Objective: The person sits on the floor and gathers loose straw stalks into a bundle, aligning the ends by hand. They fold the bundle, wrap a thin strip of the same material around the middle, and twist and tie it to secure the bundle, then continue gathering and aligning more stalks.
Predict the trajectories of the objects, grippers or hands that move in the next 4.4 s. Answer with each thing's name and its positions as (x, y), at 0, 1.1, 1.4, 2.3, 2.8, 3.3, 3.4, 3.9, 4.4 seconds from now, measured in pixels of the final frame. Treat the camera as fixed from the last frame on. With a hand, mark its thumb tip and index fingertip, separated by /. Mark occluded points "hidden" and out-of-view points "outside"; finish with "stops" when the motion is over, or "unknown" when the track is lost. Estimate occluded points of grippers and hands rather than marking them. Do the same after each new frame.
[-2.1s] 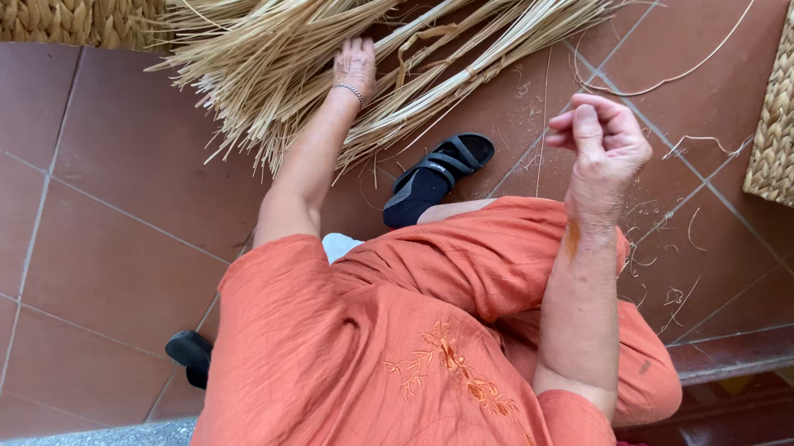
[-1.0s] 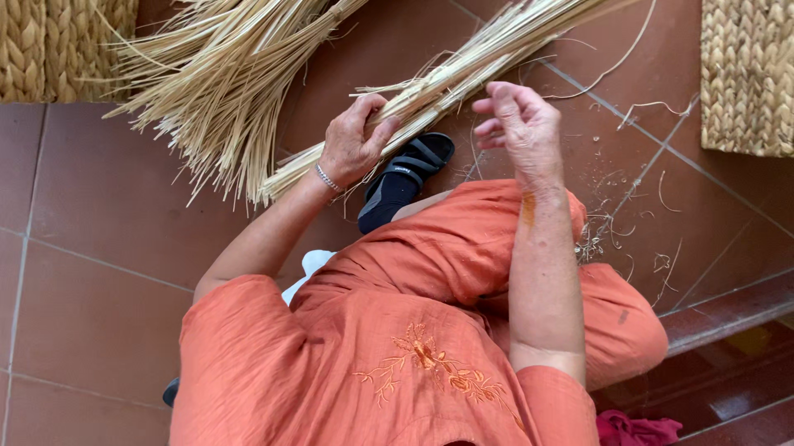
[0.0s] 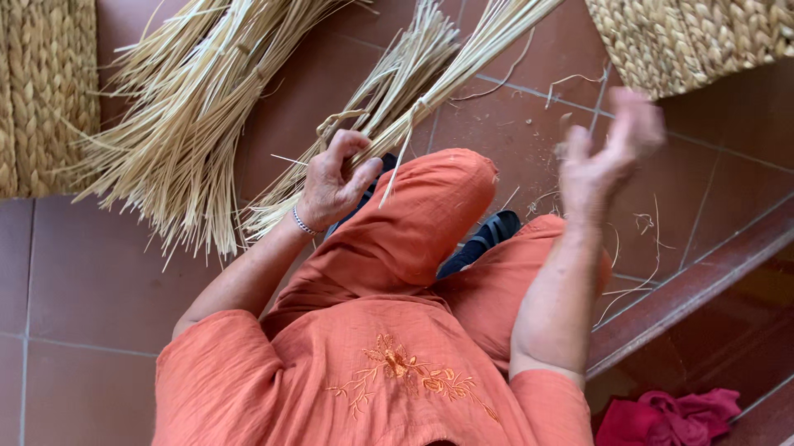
tied bundle of pale straw: (422, 108) (491, 147) (506, 136) (478, 149) (465, 148) stops
left hand: (376, 164)/(363, 148) (428, 140)/(426, 133) (415, 155)/(422, 143) (420, 164)/(419, 159) (418, 128)/(418, 119) (421, 168)/(421, 164) (426, 150)/(425, 147) (406, 145)/(408, 135) (439, 131)/(417, 133)
right hand: (571, 133)/(606, 97) (458, 148)/(461, 131) (453, 149)/(455, 135) (450, 147)/(453, 132) (453, 147)/(444, 134) (452, 146)/(446, 132) (450, 146)/(444, 133) (451, 145)/(447, 135) (449, 147)/(442, 129)

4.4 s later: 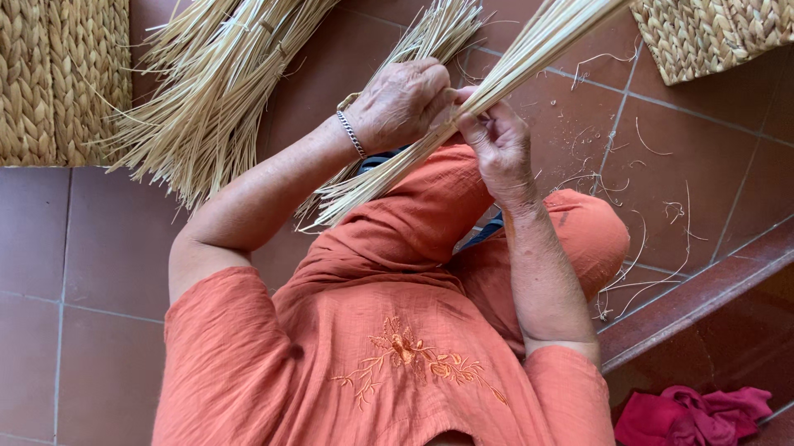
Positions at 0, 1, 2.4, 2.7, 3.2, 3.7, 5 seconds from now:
tied bundle of pale straw: (478, 103) (231, 48) hidden (303, 45) stops
long bundle of straw stalks: (416, 52) (416, 52) (416, 52) (416, 52) (335, 52) (535, 28) (672, 192)
curled flat straw strip: (349, 100) (349, 100) (349, 100) (349, 100) (382, 98) (463, 117) (561, 199)
left hand: (456, 97)/(433, 101) (262, 27)/(254, 11) (305, 80)/(283, 35) (343, 179)/(326, 120) (327, 146)/(324, 128) (385, 89)/(387, 67) (539, 50)/(543, 67)
right hand: (465, 114)/(459, 96) (466, 107)/(460, 97) (459, 118)/(457, 109) (459, 121)/(457, 112) (474, 116)/(471, 111) (519, 58)/(548, 21) (683, 169)/(678, 170)

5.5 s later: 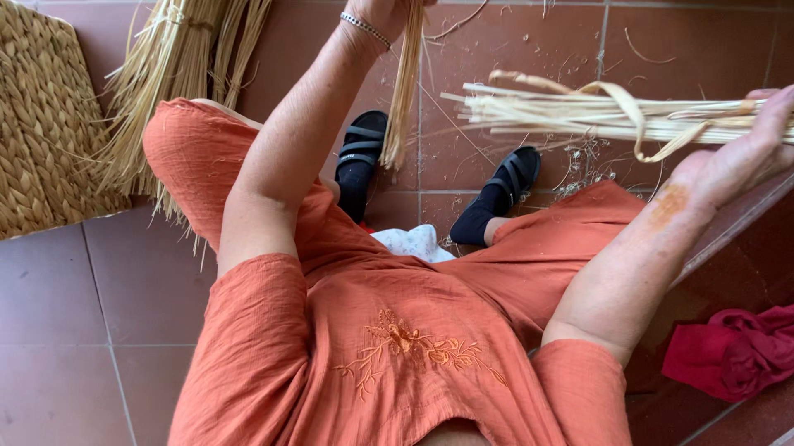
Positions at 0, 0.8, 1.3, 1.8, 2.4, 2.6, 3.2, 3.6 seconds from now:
long bundle of straw stalks: (707, 121) (730, 83) (713, 87) (680, 87) (633, 104) (626, 102) (615, 110) (612, 122)
thin tied straw bundles with flared ends: (429, 19) (412, 26) outside (585, 34) (563, 62) (561, 59) (555, 62) (533, 33)
curled flat straw strip: (627, 105) (665, 60) (566, 75) (519, 121) (498, 150) (494, 150) (491, 154) (493, 140)
right hand: (792, 93)/(770, 102) outside (739, 77)/(752, 52) (638, 79)/(652, 60) (621, 87)/(625, 82) (617, 87)/(623, 83) (613, 92)/(623, 82) (624, 92)/(626, 87)

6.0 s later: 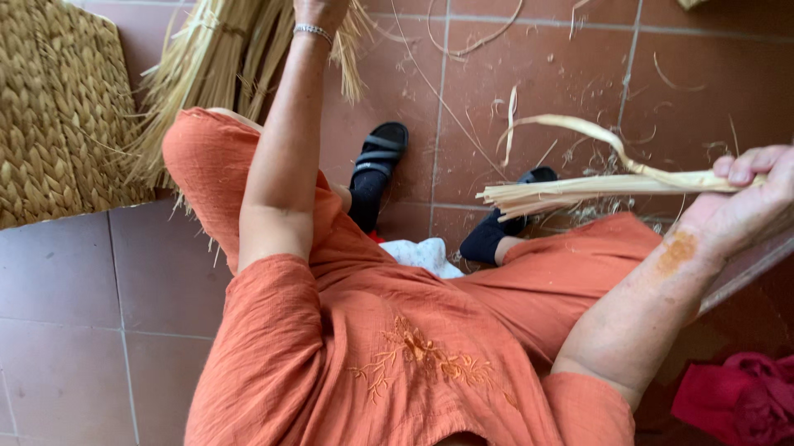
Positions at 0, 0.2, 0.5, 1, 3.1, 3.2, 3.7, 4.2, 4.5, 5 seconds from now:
long bundle of straw stalks: (707, 182) (723, 171) (743, 145) (750, 106) (695, 69) (695, 67) (726, 100) (664, 124) (639, 121) (627, 117)
thin tied straw bundles with flared ends: hidden outside outside outside (258, 52) stops
curled flat straw strip: (583, 126) (581, 127) (586, 114) (541, 79) (518, 76) stops
right hand: (787, 151)/(767, 171) outside outside/(793, 97) outside/(778, 57) (750, 52)/(730, 55) (744, 57)/(717, 55) (757, 95)/(758, 63) (754, 120)/(764, 88) (632, 120)/(637, 101) (593, 111)/(602, 95)

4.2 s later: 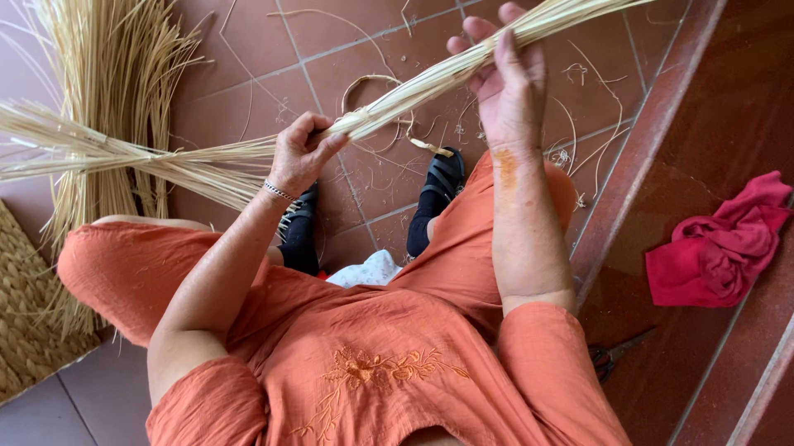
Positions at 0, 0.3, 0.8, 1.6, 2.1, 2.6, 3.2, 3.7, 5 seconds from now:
long bundle of straw stalks: (465, 67) (437, 74) (431, 75) (416, 110) (389, 113) (401, 127) (404, 126) (420, 98) (405, 126)
left hand: (343, 138)/(333, 131) (361, 145)/(330, 91) (379, 126)/(364, 81) (373, 147)/(382, 150) (358, 146)/(367, 157) (366, 154)/(373, 162) (371, 156)/(373, 156) (383, 131)/(390, 106) (338, 122)/(325, 114)
right hand: (509, 36)/(506, 10) (430, 75)/(428, 60) (401, 82)/(408, 67) (542, 48)/(553, 56) (649, 63)/(669, 56) (631, 58)/(625, 71) (636, 66)/(641, 64) (426, 122)/(428, 117) (410, 115)/(432, 124)

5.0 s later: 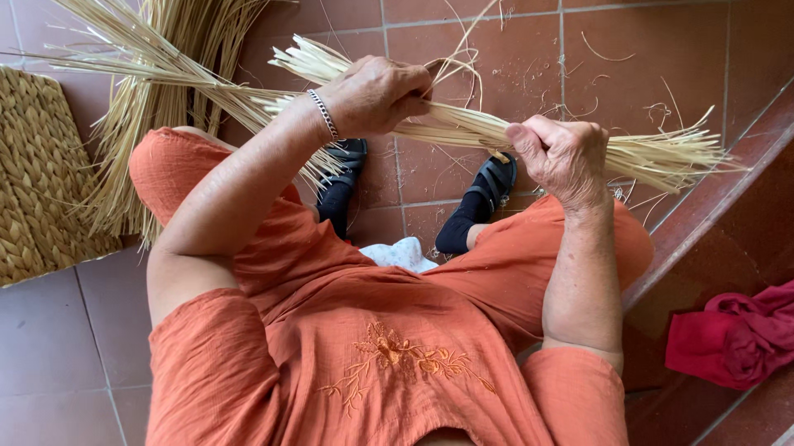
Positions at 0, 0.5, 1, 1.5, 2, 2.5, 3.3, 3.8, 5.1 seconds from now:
long bundle of straw stalks: (496, 133) (485, 145) (478, 146) (485, 152) (536, 53) outside (507, 45) (468, 49) (456, 60)
left hand: (430, 109)/(419, 97) (394, 131)/(401, 131) (401, 145)/(400, 139) (386, 138)/(388, 132) (449, 70)/(443, 22) outside (534, 56)/(489, 46) (515, 57)/(485, 41) (483, 71)/(459, 66)
right hand: (508, 123)/(523, 137) (501, 134)/(517, 149) (497, 138)/(512, 139) (500, 143)/(513, 147) (544, 70)/(537, 65) (551, 57)/(560, 55) (604, 68)/(600, 71) (560, 76)/(562, 80) (594, 71)/(596, 84)

